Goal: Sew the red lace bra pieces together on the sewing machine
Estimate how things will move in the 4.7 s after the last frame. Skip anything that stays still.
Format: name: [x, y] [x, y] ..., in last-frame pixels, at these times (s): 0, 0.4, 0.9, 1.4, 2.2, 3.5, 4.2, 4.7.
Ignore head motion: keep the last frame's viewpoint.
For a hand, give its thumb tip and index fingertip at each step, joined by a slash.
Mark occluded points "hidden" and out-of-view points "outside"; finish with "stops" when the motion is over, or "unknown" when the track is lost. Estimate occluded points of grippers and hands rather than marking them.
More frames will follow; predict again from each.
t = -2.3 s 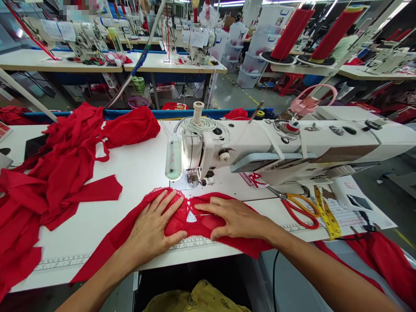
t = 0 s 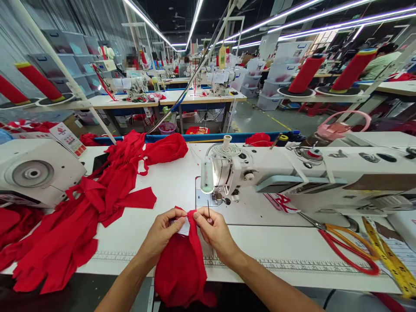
awl with dark pink handle: [209, 215] [205, 216] [208, 217] [206, 216] [189, 236] [191, 232] [208, 220] [198, 227]
left hand: [188, 216]/[189, 219] [185, 215]/[189, 217] [186, 219]/[188, 218] [185, 225]/[183, 224] [186, 225]/[182, 215] [188, 228]/[183, 212] [189, 230]/[182, 215] [194, 228]/[186, 219]
right hand: [193, 211]/[195, 221] [192, 214]/[197, 225] [194, 214]/[200, 224] [194, 213]/[201, 223] [194, 240]/[199, 255] [188, 230]/[188, 229] [203, 221]/[203, 228] [198, 223]/[197, 229]

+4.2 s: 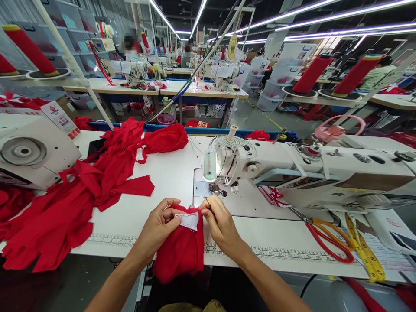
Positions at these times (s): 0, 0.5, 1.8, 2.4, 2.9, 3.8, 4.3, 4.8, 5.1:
red lace bra with white label: [180, 246] [184, 249] [183, 249] [187, 248] [190, 236] [188, 251] stops
awl with dark pink handle: [210, 205] [198, 212] [211, 206] [205, 214] [243, 193] [270, 197] stops
left hand: [188, 215]/[181, 203] [194, 214]/[185, 207] [189, 217]/[183, 206] [198, 216]/[189, 203] [195, 212]/[184, 199] [198, 214]/[189, 202] stops
right hand: [203, 208]/[202, 215] [197, 210]/[196, 217] [204, 206]/[202, 213] [210, 211]/[206, 212] [247, 193]/[244, 186] [208, 227]/[205, 228] [202, 222]/[202, 226] stops

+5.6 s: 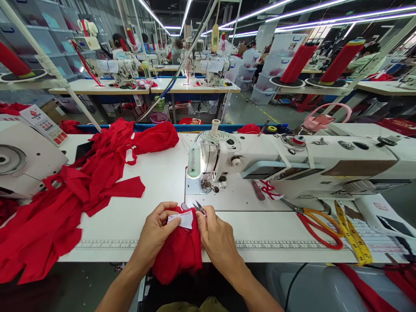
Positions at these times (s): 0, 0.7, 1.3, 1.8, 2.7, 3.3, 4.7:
red lace bra with white label: [178, 247] [178, 249] [176, 247] [177, 246] [220, 246] [201, 211] [203, 204]
small metal thread snips: [201, 210] [194, 216] [191, 219] [210, 211] [375, 261] [232, 231] [207, 206]
left hand: [185, 215]/[177, 206] [187, 215]/[180, 204] [185, 216]/[179, 206] [184, 216]/[178, 205] [167, 219]/[169, 221] [192, 223]/[192, 204] [195, 205]/[196, 207]
right hand: [199, 213]/[199, 217] [188, 217]/[186, 219] [193, 221]/[199, 228] [202, 217]/[207, 226] [308, 244]/[298, 248] [241, 222]/[221, 208] [209, 207]/[210, 207]

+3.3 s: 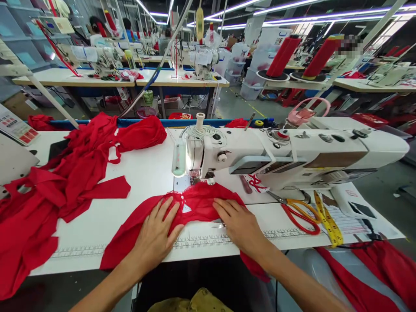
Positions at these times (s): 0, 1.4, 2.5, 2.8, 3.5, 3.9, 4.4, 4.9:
red lace bra with white label: [190, 208] [191, 201] stops
small metal thread snips: [220, 225] [196, 202] [193, 203] [193, 202] [192, 201] [191, 202] stops
left hand: [180, 221]/[180, 202] [183, 203]/[184, 205] [184, 199]/[183, 206] stops
right hand: [229, 216]/[210, 203] [197, 204]/[198, 203] [194, 204]/[198, 208] [196, 204]/[199, 208] [194, 203]/[197, 207] stops

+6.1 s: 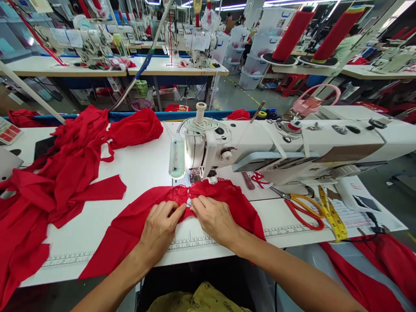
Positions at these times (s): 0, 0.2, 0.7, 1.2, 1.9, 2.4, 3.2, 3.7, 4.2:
small metal thread snips: [191, 205] [199, 209] [206, 211] [207, 210] [204, 221] [202, 221] [204, 215] [208, 214] [215, 201]
left hand: [175, 211]/[186, 204] [170, 215]/[186, 208] [189, 209]/[193, 204] [188, 209]/[190, 195] [189, 210]/[191, 196] [185, 210]/[189, 210] [175, 218]/[189, 213] [187, 210]/[188, 196] [187, 214]/[187, 196]
right hand: [193, 207]/[195, 209] [200, 213]/[199, 206] [195, 210]/[194, 198] [195, 215]/[196, 196] [206, 210]/[192, 210] [207, 213]/[189, 208] [198, 213]/[192, 196] [196, 214]/[193, 194] [217, 195]/[205, 184]

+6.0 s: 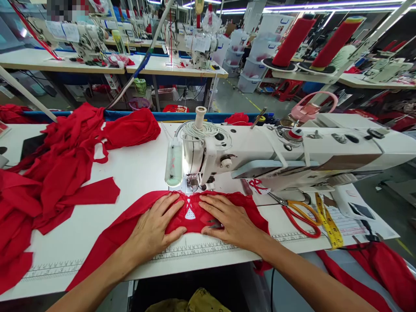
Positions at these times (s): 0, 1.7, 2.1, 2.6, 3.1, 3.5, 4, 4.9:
red lace bra with white label: [190, 213] [171, 267] stops
small metal thread snips: [214, 226] [211, 226] [207, 223] [200, 215] [185, 228] [185, 227] [184, 227] [181, 226]
left hand: [181, 224]/[183, 200] [158, 233]/[154, 236] [179, 230]/[174, 236] [178, 224]/[176, 228] [179, 224]/[176, 227] stops
right hand: [202, 231]/[197, 202] [190, 224]/[195, 216] [186, 219]/[192, 213] [193, 219]/[194, 215] [189, 233]/[183, 225] [188, 232]/[182, 224] stops

